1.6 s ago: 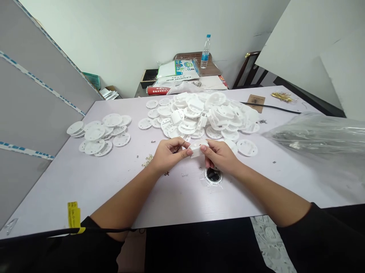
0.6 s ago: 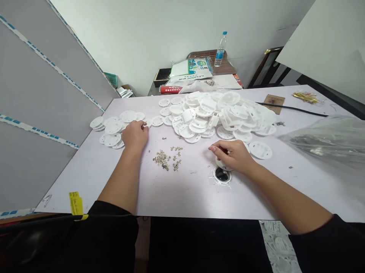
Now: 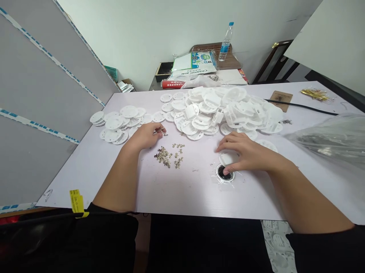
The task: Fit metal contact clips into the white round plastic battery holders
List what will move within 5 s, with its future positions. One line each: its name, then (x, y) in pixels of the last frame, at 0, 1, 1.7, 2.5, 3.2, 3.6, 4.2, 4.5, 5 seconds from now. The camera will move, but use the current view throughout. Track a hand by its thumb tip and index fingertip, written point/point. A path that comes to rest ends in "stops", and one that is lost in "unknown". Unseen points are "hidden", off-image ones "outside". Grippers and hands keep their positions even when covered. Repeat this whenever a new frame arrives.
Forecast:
white round battery holder: (228, 158) (220, 154) (216, 154) (208, 159) (206, 149) (211, 142) (211, 138) (213, 141) (207, 144)
thin dark metal tool: (159, 132) (164, 144) (165, 138) (168, 130) (171, 131) (172, 132) (183, 136) (186, 139) (188, 139)
left hand: (161, 136)/(165, 133) (168, 157)/(166, 154) (169, 144)/(169, 143) (175, 133)/(175, 130) (180, 133)/(180, 132) (184, 132)/(182, 132) (196, 139)/(189, 139) (200, 140)/(193, 141) (201, 140)/(194, 142)
right hand: (223, 172)/(218, 154) (216, 164)/(213, 151) (212, 161)/(209, 150) (209, 169)/(200, 163) (212, 154)/(205, 153) (215, 148)/(206, 145) (216, 144)/(210, 140) (211, 145)/(214, 128) (207, 149)/(203, 140)

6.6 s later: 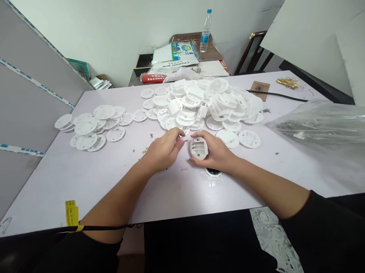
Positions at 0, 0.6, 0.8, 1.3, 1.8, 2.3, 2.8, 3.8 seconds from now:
thin dark metal tool: (184, 138) (189, 145) (190, 146) (190, 146) (190, 146) (190, 147) stops
left hand: (184, 142)/(184, 138) (183, 148)/(189, 150) (183, 148)/(189, 150) (183, 147)/(189, 150) (183, 147)/(187, 152) (183, 149)/(186, 153) (183, 151)/(188, 155) (184, 151)/(188, 151)
right hand: (191, 160)/(192, 138) (194, 161)/(193, 146) (194, 161)/(193, 146) (194, 160)/(194, 146) (194, 160)/(192, 147) (192, 161)/(193, 147) (193, 160)/(193, 146) (193, 160)/(194, 145)

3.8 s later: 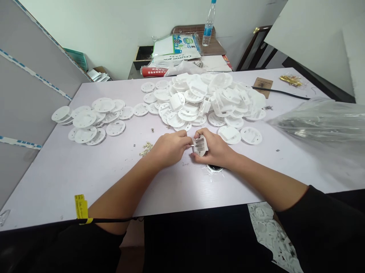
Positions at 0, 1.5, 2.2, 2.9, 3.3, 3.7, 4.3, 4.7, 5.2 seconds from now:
white round battery holder: (200, 146) (202, 136) (200, 138) (200, 138) (201, 137) (202, 137) (203, 135) (202, 136) (198, 141)
thin dark metal tool: (192, 145) (161, 127) (149, 133) (146, 133) (147, 133) (147, 134) (146, 133) (149, 131) (174, 136)
left hand: (186, 146)/(190, 147) (171, 128)/(172, 126) (150, 141)/(152, 140) (148, 139)/(151, 138) (147, 143)/(149, 142) (153, 138)/(153, 139) (148, 142)/(149, 140) (152, 137)/(152, 136) (180, 139)/(181, 139)
right hand: (194, 155)/(196, 140) (200, 141)/(196, 132) (200, 146)/(196, 133) (201, 146)/(196, 133) (201, 146)/(196, 133) (203, 145)/(197, 132) (204, 143)/(199, 131) (203, 144)/(198, 132) (200, 149)/(195, 135)

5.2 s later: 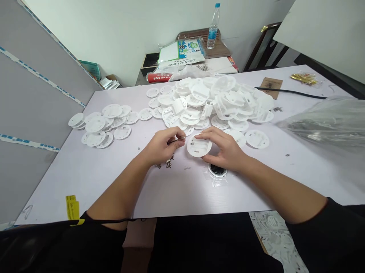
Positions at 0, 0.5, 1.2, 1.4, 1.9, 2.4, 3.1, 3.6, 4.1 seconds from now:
white round battery holder: (199, 146) (201, 148) (201, 144) (201, 144) (200, 147) (201, 147) (204, 153) (207, 153) (207, 150)
thin dark metal tool: (175, 140) (182, 149) (180, 139) (180, 140) (181, 142) stops
left hand: (182, 143)/(182, 144) (186, 149)/(188, 148) (188, 146)/(188, 142) (188, 145)/(191, 144) (191, 147)/(189, 146) (189, 145)/(192, 145) (192, 157)/(191, 147) (195, 157)/(191, 149) (189, 146)/(192, 137)
right hand: (202, 154)/(195, 139) (202, 156)/(197, 143) (203, 153)/(198, 142) (202, 152)/(197, 142) (202, 153)/(198, 146) (203, 153)/(200, 145) (203, 164)/(204, 153) (201, 166)/(207, 152) (207, 155)/(203, 145)

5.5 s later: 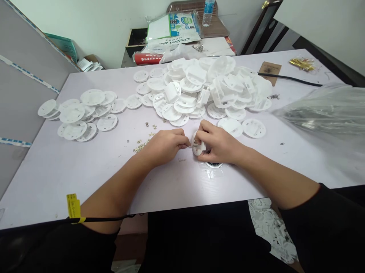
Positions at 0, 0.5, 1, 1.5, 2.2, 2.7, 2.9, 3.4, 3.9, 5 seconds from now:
white round battery holder: (198, 144) (198, 145) (198, 146) (200, 136) (198, 142) (165, 117) (150, 116) (125, 115) stops
thin dark metal tool: (190, 146) (191, 145) (192, 143) (185, 136) (173, 137) (146, 120) (120, 102) (119, 111) (145, 146) (153, 125)
left hand: (183, 144)/(189, 148) (180, 145)/(185, 150) (179, 148)/(186, 151) (187, 141)/(192, 137) (195, 147)/(184, 145) (166, 121)/(156, 126) (129, 112)/(123, 116) (130, 120)/(123, 119) (147, 165)/(146, 155) (157, 129)/(161, 124)
right hand: (201, 151)/(200, 146) (200, 151)/(200, 147) (199, 152)/(200, 147) (201, 142)/(205, 136) (200, 138)/(204, 151) (204, 131)/(198, 131) (209, 126)/(205, 123) (216, 119)/(218, 110) (216, 119)/(225, 93) (213, 101)/(216, 94)

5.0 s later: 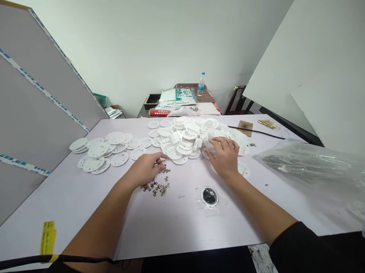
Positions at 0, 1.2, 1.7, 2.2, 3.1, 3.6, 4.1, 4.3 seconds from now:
white round battery holder: hidden (194, 169) (194, 169) (191, 185) (194, 171) (190, 168) stops
thin dark metal tool: (160, 162) (169, 166) (170, 168) (170, 165) (172, 162) (171, 164) (169, 166) (170, 167)
left hand: (164, 165)/(167, 161) (173, 168)/(173, 169) (178, 170)/(176, 171) (178, 165)/(174, 168) (182, 163)/(181, 160) (182, 165)/(179, 164) (182, 167)/(179, 168) (183, 167)/(180, 167)
right hand: (206, 147)/(208, 142) (217, 154)/(207, 147) (211, 165)/(200, 161) (192, 184)/(194, 178) (194, 166)/(194, 167) (193, 169)/(190, 165) (193, 172)/(187, 166) (192, 175)/(186, 168)

